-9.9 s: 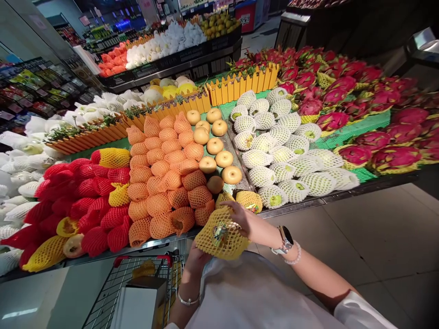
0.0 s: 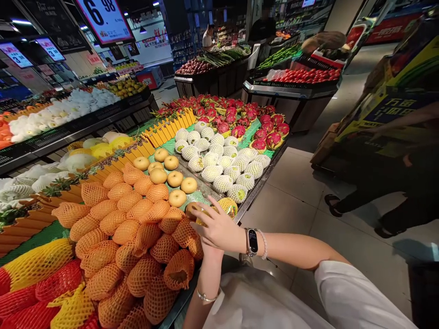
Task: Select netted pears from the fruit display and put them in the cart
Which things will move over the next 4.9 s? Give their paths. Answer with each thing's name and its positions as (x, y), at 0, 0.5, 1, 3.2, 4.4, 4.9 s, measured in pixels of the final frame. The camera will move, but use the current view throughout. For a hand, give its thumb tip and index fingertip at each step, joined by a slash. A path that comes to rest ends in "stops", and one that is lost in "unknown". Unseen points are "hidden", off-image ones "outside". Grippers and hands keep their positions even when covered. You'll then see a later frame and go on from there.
pear in yellow foam net: (204, 222) (207, 230) (213, 225) (216, 225) (208, 193) (214, 200)
right hand: (198, 231)/(192, 227) (202, 235)/(194, 234) (233, 220)/(224, 202) (220, 214)/(210, 208) (282, 218)/(277, 217) (275, 219)/(271, 218)

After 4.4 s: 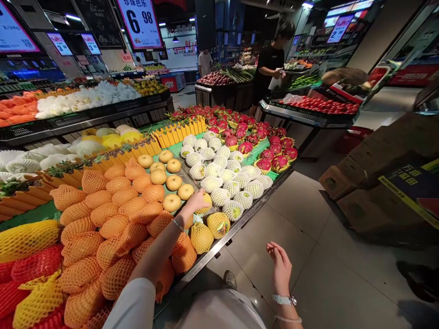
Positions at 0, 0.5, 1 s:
pear in yellow foam net: (204, 203) (208, 211) (208, 211)
right hand: (274, 247)/(269, 244) (266, 246)/(262, 244) (245, 237)/(241, 237)

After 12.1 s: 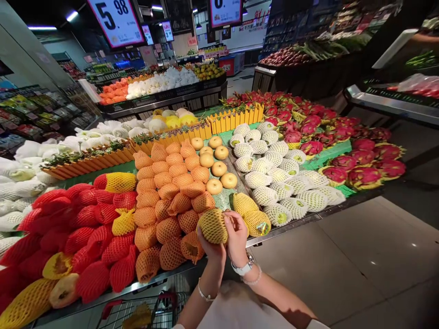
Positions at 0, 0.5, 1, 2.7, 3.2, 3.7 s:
pear in yellow foam net: (213, 226) (217, 227) (221, 226) (214, 225) (226, 220) (219, 229)
right hand: (228, 217)/(226, 215) (224, 224)/(220, 220) (231, 214)/(224, 211) (227, 232)/(217, 205) (224, 229)/(229, 204) (215, 244)/(222, 210)

